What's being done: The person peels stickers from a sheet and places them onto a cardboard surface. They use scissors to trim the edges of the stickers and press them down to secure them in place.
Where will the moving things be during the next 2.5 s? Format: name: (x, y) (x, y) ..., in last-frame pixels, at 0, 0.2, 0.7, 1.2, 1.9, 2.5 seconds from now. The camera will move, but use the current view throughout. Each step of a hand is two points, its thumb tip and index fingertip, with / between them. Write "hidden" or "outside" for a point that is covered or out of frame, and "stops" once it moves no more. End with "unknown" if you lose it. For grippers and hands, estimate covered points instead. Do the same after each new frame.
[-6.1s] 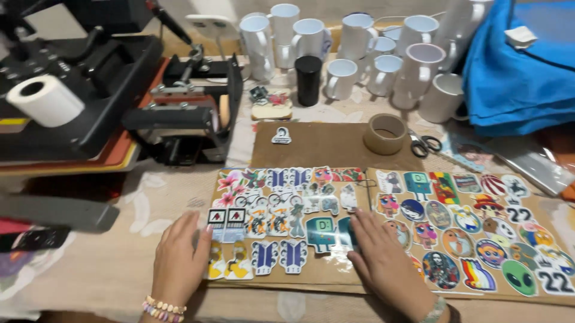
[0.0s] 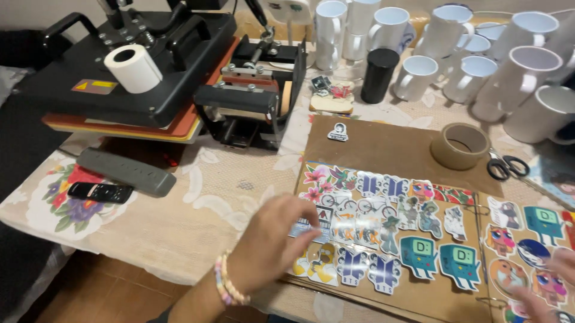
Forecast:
left hand: (316, 226)/(315, 219) (374, 297)/(371, 295) (377, 296)/(376, 297) (247, 158)/(246, 158) (216, 117)/(221, 118) (284, 190)/(285, 185)

